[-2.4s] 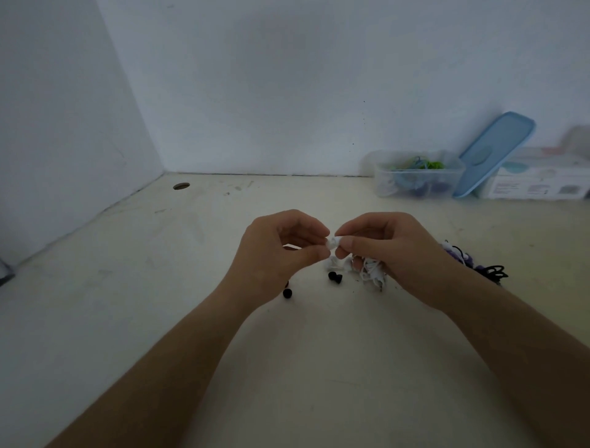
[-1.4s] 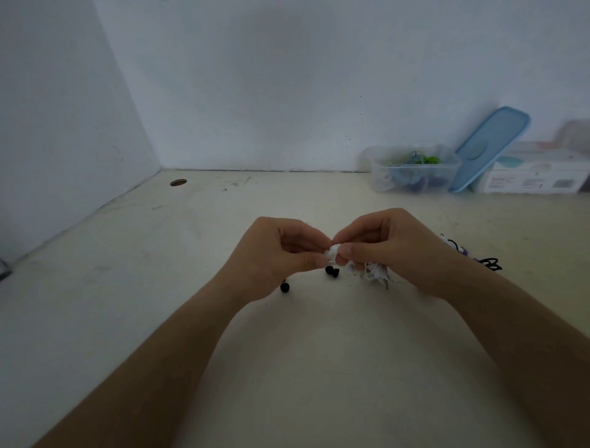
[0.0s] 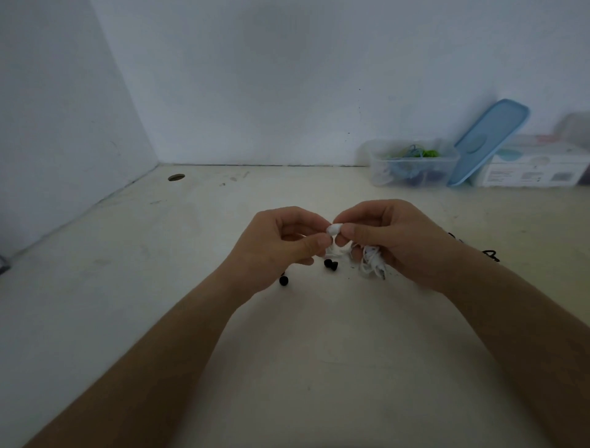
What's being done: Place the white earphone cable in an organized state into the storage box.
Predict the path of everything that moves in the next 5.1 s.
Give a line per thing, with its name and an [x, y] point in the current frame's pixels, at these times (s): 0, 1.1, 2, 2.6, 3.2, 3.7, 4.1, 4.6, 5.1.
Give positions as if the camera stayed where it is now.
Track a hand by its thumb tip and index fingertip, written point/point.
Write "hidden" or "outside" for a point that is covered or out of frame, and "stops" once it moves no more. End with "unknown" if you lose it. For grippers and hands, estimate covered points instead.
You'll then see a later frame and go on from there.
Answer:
white earphone cable: [371, 259] [350, 261] [347, 271] [341, 270] [339, 259] [339, 259] [340, 260] [342, 265] [344, 267]
white silicone ear tip: [331, 230] [339, 218] [334, 235] [336, 233] [341, 222] [342, 222] [344, 223] [342, 227] [342, 230]
white silicone ear tip: hidden hidden [295, 284] [304, 256] [315, 225] [316, 228] [317, 229] [318, 237] [319, 240]
left hand: [327, 238]/[329, 229] [326, 236]/[322, 228] [296, 291]/[303, 281] [305, 253]/[310, 247] [306, 233]/[312, 218] [311, 233]/[313, 219] [309, 234]/[313, 223] [314, 241]/[316, 231] [316, 244]/[319, 234]
right hand: [341, 232]/[332, 228] [330, 229]/[329, 217] [325, 246]/[320, 236] [328, 245]/[322, 235] [331, 232]/[328, 221] [331, 233]/[330, 222] [332, 236]/[332, 224] [330, 239]/[330, 228] [330, 240]/[332, 231]

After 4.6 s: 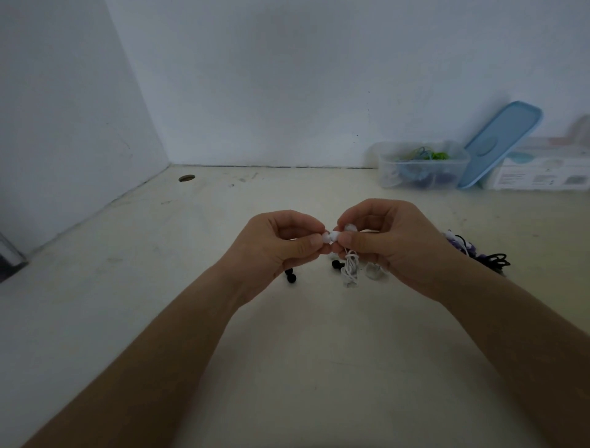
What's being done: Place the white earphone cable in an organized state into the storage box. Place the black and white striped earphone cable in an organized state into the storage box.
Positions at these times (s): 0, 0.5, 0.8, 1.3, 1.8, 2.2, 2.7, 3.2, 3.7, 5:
white earphone cable: [350, 266] [352, 268] [352, 269] [352, 273] [348, 263] [359, 225] [412, 147] [404, 145] [399, 157] [399, 157]
black and white striped earphone cable: [414, 225] [414, 225] [414, 225] [414, 225] [414, 225] [414, 225] [414, 225] [414, 225] [414, 225] [411, 174]
white silicone ear tip: [350, 228] [351, 231] [351, 232] [350, 236] [353, 224] [372, 196] hidden hidden hidden hidden
white silicone ear tip: [326, 237] [327, 241] [329, 243] [330, 247] [331, 231] [351, 197] hidden hidden hidden hidden
left hand: [322, 242]/[324, 232] [325, 244]/[328, 235] [324, 246]/[327, 235] [323, 249]/[328, 239] [323, 229]/[331, 229] [364, 240]/[355, 215] [421, 148]/[402, 140] [416, 143]/[402, 135] [382, 138]/[383, 142] [379, 177]/[385, 172]
right hand: [339, 240]/[338, 228] [339, 241]/[340, 232] [337, 242]/[340, 234] [339, 245]/[340, 236] [342, 237]/[340, 223] [360, 201]/[361, 192] [422, 137]/[430, 130] [410, 133]/[413, 128] [446, 129]/[433, 132] [411, 187]/[410, 172]

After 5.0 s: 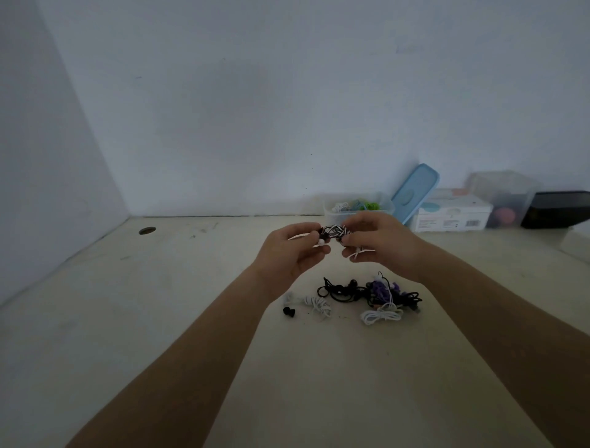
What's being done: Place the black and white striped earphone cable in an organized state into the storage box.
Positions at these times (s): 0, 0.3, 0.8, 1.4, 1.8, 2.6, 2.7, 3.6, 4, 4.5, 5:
black and white striped earphone cable: [339, 233] [348, 269] [352, 306] [348, 289] [329, 286] [328, 305] stops
black silicone ear tip: [287, 311] [287, 311] [287, 311] [287, 311] [288, 311] [285, 286] [286, 283] [292, 280] stops
left hand: [316, 235]/[322, 230] [317, 256]/[319, 247] [323, 280]/[316, 269] [271, 294]/[276, 286] [286, 308]/[289, 303] [282, 291]/[281, 282] [283, 288]/[287, 275] [291, 291]/[290, 277] [285, 285]/[289, 276] [285, 289]/[291, 280] [286, 290]/[290, 280]
right hand: [342, 242]/[340, 230] [327, 245]/[322, 254] [324, 270]/[321, 275] [320, 263]/[314, 264] [299, 262]/[292, 263] [300, 279]/[299, 279] [302, 280]/[299, 278] [299, 285]/[299, 280] [301, 281]/[297, 278] stops

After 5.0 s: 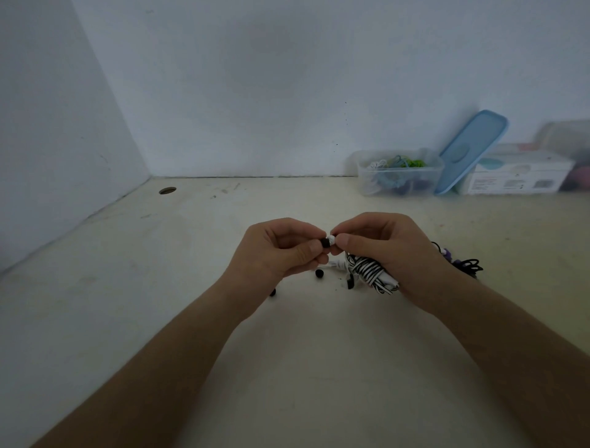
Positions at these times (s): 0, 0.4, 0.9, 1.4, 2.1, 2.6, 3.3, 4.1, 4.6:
black and white striped earphone cable: [371, 272] [366, 272] [357, 273] [354, 273] [355, 276] [362, 270] [369, 255] [347, 297] [341, 283]
black silicone ear tip: [325, 242] [325, 244] [324, 238] [324, 236] [323, 239] [327, 236] [344, 214] [356, 255] hidden
left hand: [318, 248]/[323, 238] [319, 250]/[322, 238] [315, 243]/[320, 234] [319, 242]/[321, 232] [318, 244]/[321, 234] [319, 241]/[327, 221] [338, 269]/[341, 265] [328, 254]/[325, 243] [315, 251]/[322, 249]
right hand: [338, 241]/[334, 235] [336, 241]/[333, 236] [333, 233]/[334, 230] [333, 231]/[333, 228] [332, 237]/[332, 233] [335, 234]/[332, 231] [350, 218]/[330, 211] [345, 246]/[335, 251] [336, 238]/[332, 238]

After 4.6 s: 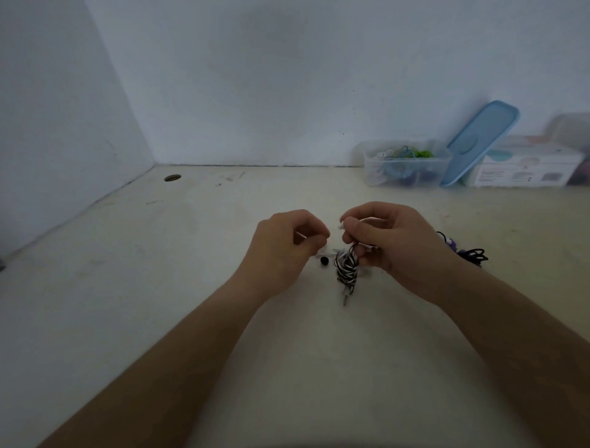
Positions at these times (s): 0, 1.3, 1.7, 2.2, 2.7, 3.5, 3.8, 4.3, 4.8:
black and white striped earphone cable: [347, 269] [348, 277] [347, 273] [350, 271] [351, 273] [353, 277] [353, 279] [351, 276] [351, 274]
black silicone ear tip: [324, 260] hidden [331, 230] [331, 227] [332, 229] [334, 237] [333, 240] [332, 235] [332, 232]
left hand: [321, 238]/[328, 236] [323, 241]/[329, 238] [331, 238]/[330, 226] [325, 232]/[329, 222] [326, 234]/[328, 224] [330, 241]/[331, 231] [329, 244]/[331, 233] [326, 240]/[329, 230] [330, 236]/[333, 228]
right hand: [343, 225]/[339, 225] [342, 237]/[335, 234] [342, 236]/[337, 229] [344, 231]/[339, 224] [341, 233]/[336, 226] [344, 237]/[337, 231] [342, 239]/[336, 233] [340, 235]/[338, 228] [339, 231]/[338, 224]

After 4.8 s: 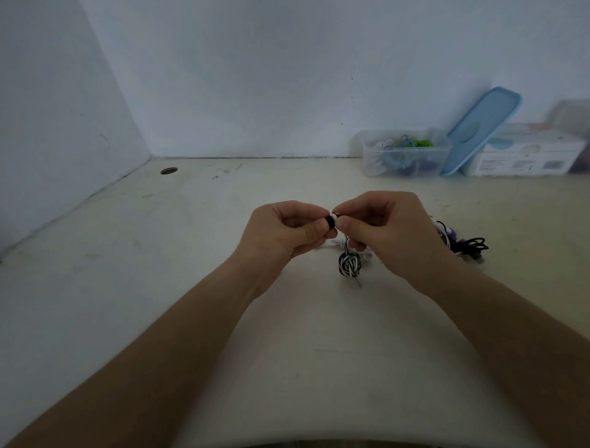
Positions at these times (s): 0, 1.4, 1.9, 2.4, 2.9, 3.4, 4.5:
black and white striped earphone cable: [349, 264] [356, 266] [355, 262] [358, 257] [359, 259] [354, 262] [380, 208]
black silicone ear tip: [330, 222] [333, 225] [332, 218] [334, 218] [335, 220] [330, 224] [392, 163]
left hand: [328, 227]/[332, 218] [328, 230]/[334, 223] [325, 224]/[326, 218] [328, 220]/[332, 214] [325, 225]/[331, 217] [321, 226]/[325, 220] [378, 222]/[378, 211]
right hand: [338, 221]/[336, 214] [341, 225]/[336, 218] [339, 222]/[336, 213] [342, 218]/[343, 211] [343, 221]/[342, 214] [336, 225]/[337, 220] [390, 170]/[376, 162]

